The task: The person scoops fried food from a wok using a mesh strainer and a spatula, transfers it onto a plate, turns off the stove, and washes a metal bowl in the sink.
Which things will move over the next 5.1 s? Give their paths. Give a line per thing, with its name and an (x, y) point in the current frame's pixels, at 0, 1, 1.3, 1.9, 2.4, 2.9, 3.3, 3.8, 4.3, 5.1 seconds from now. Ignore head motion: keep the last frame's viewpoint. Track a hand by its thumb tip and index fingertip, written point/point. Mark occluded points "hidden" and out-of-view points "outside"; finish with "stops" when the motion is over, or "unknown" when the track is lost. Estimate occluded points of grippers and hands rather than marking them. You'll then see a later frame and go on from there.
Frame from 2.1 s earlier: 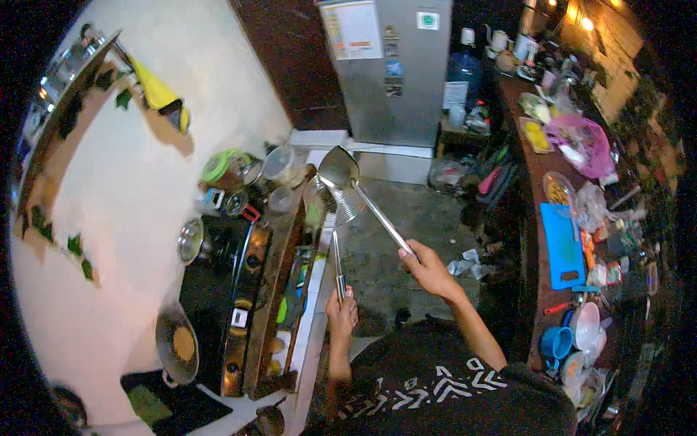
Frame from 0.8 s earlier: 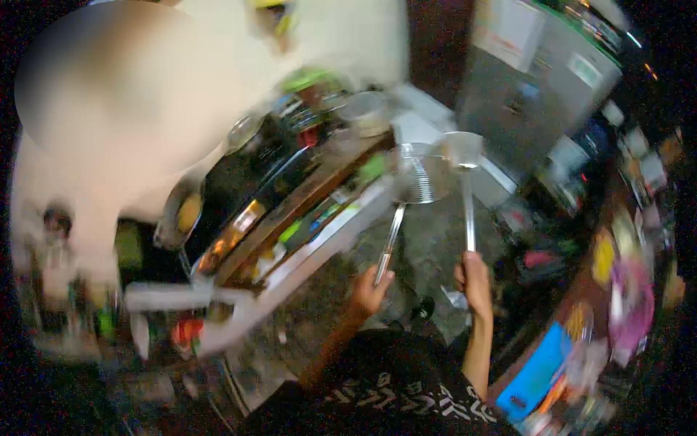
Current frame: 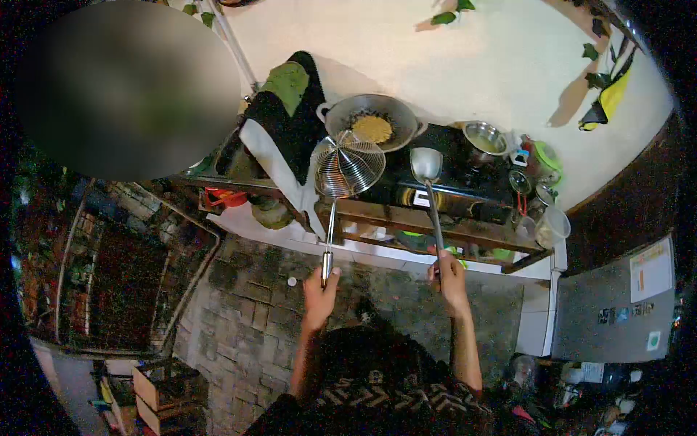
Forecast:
wire mesh strainer: (347, 166) (307, 102) (315, 106) (322, 96) (334, 99) (327, 99) (333, 105) stops
long metal spatula: (431, 202) (399, 121) (384, 132) (370, 129) (398, 121) (360, 138) (358, 142) (382, 142) (378, 129) (363, 137)
left hand: (337, 270)/(330, 282) (298, 189)/(299, 192) (293, 186)/(292, 186) (289, 165)/(293, 169) (297, 165)/(301, 167) (295, 167)/(297, 169) (297, 176)/(300, 178) stops
right hand: (443, 253)/(431, 258) (416, 150)/(418, 138) (402, 151)/(401, 143) (386, 152)/(386, 140) (410, 154)/(410, 140) (376, 158)/(375, 147) (374, 171)/(372, 156) (397, 170)/(398, 155) (393, 156)/(392, 143) (375, 162)/(378, 152)

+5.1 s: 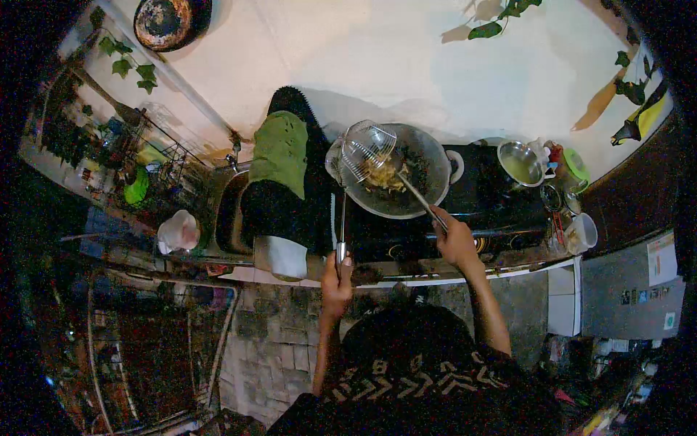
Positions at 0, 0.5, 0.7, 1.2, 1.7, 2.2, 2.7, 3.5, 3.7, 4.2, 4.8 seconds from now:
wire mesh strainer: (367, 152) (368, 155) (368, 155) (369, 155) (379, 166) (378, 154) (371, 159) (370, 154) (372, 157) (363, 155) (383, 165)
long metal spatula: (414, 191) (427, 189) (446, 168) (417, 190) (443, 177) (420, 189) (443, 175) (441, 161) (437, 178) (418, 183) (423, 193)
left hand: (347, 261)/(347, 257) (348, 261)/(347, 258) (346, 261)/(346, 257) (348, 260)/(347, 257) (358, 254)/(353, 252) (362, 251)/(359, 249) (361, 247)/(359, 249) (358, 248)/(358, 248) (359, 249)/(358, 248) (352, 249)/(354, 250) (364, 250)/(362, 250)
right hand: (436, 224)/(434, 209) (448, 228)/(444, 211) (463, 212)/(461, 194) (441, 217)/(437, 203) (465, 209)/(462, 196) (445, 217)/(441, 203) (465, 209)/(461, 196) (467, 205)/(461, 188) (465, 211)/(462, 195) (446, 216)/(441, 202) (450, 218)/(446, 206)

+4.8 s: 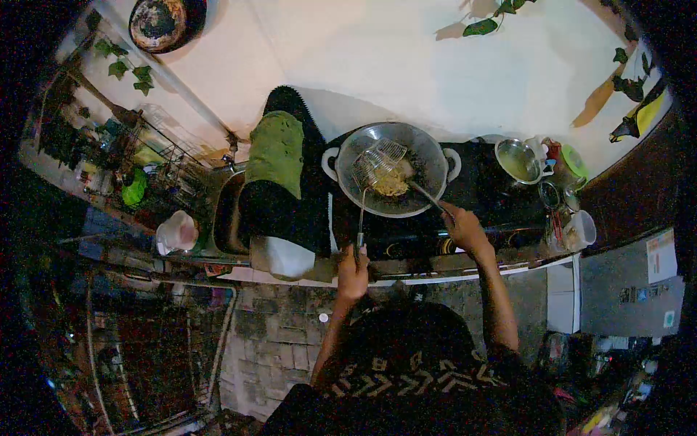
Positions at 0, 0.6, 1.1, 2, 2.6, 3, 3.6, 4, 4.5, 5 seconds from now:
wire mesh strainer: (381, 163) (364, 155) (367, 157) (358, 153) (376, 165) (379, 156) (363, 156) (386, 165) (377, 152) (365, 157)
long metal spatula: (421, 191) (416, 185) (434, 164) (416, 187) (440, 173) (414, 197) (425, 178) (440, 173) (418, 194) (424, 179)
right hand: (448, 215)/(444, 204) (442, 216)/(439, 202) (460, 205)/(457, 191) (444, 221)/(440, 208) (464, 206)/(460, 188) (440, 221)/(435, 211) (450, 216)/(447, 203) (461, 209)/(457, 192) (444, 220)/(439, 209) (450, 224)/(448, 209)

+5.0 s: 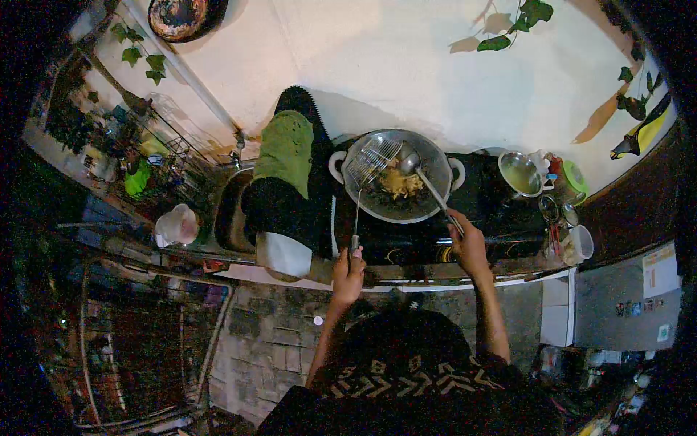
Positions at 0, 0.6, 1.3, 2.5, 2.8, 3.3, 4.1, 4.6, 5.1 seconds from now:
wire mesh strainer: (374, 161) (384, 164) (396, 156) (396, 166) (389, 159) (393, 161) (390, 160) (373, 146) (376, 152)
long metal spatula: (429, 186) (413, 202) (433, 213) (444, 166) (446, 163) (444, 166) (444, 164) (452, 187) (445, 164)
left hand: (357, 251)/(362, 250) (364, 247)/(370, 247) (374, 246)/(367, 239) (381, 258)/(368, 244) (377, 251)/(364, 238) (376, 254)/(364, 240) (376, 251)/(364, 242) (356, 232)/(347, 243) (354, 214)/(346, 202)
right hand: (453, 231)/(451, 217) (447, 241)/(439, 222) (446, 251)/(446, 230) (472, 241)/(473, 212) (470, 241)/(473, 212) (472, 243)/(475, 212) (470, 241)/(474, 216) (471, 227)/(475, 214) (472, 196)/(468, 179)

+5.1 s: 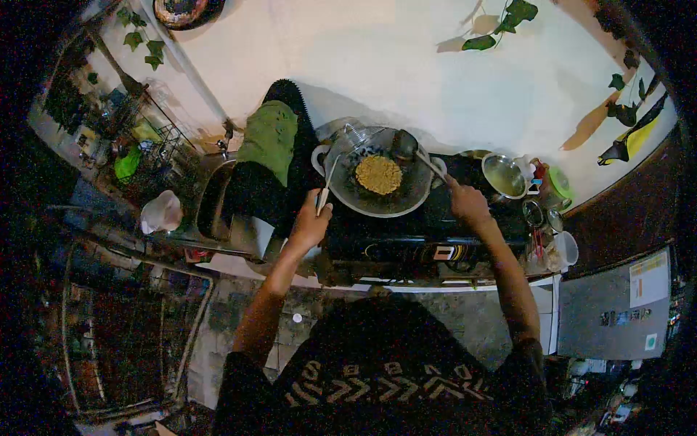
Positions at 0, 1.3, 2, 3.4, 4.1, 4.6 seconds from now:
wire mesh strainer: (356, 144) (360, 147) (351, 145) (342, 134) (364, 145) (345, 140)
long metal spatula: (426, 161) (409, 181) (404, 173) (404, 187) (405, 158) (425, 167)
left hand: (331, 203)/(324, 192) (342, 220)/(332, 206) (336, 212)/(331, 199) (333, 210)/(334, 219) (354, 210)/(354, 221) (327, 211)/(331, 227)
right hand: (452, 194)/(448, 177) (440, 187)/(436, 185) (446, 195)/(440, 186) (434, 206)/(428, 197) (447, 195)/(440, 179) (450, 205)/(444, 187)

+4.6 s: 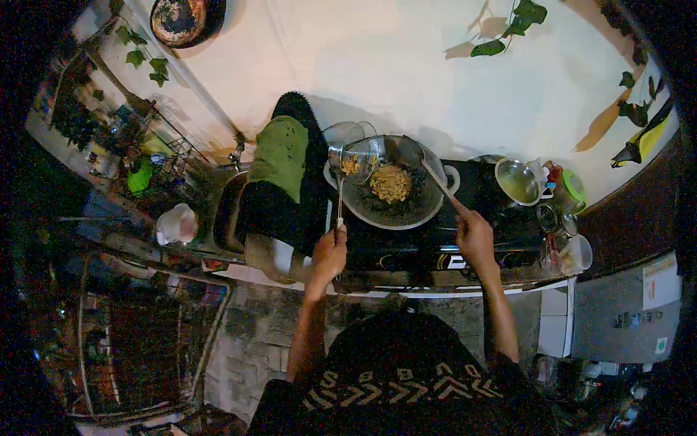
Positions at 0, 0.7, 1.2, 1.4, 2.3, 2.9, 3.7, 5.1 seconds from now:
wire mesh strainer: (355, 154) (392, 167) (388, 166) (369, 162) (350, 155) (363, 164) stops
long metal spatula: (437, 180) (457, 174) (460, 165) (446, 173) (410, 191) (431, 183) (444, 175) (434, 185)
left hand: (340, 226)/(344, 241) (381, 244)/(371, 249) (367, 234)/(373, 250) (353, 231)/(358, 246) (337, 228)/(344, 241) (352, 230)/(357, 241) stops
right hand: (462, 219)/(456, 201) (481, 222)/(478, 207) (484, 211)/(483, 194) (474, 212)/(472, 197) (439, 211)/(435, 203) (471, 206)/(466, 196) stops

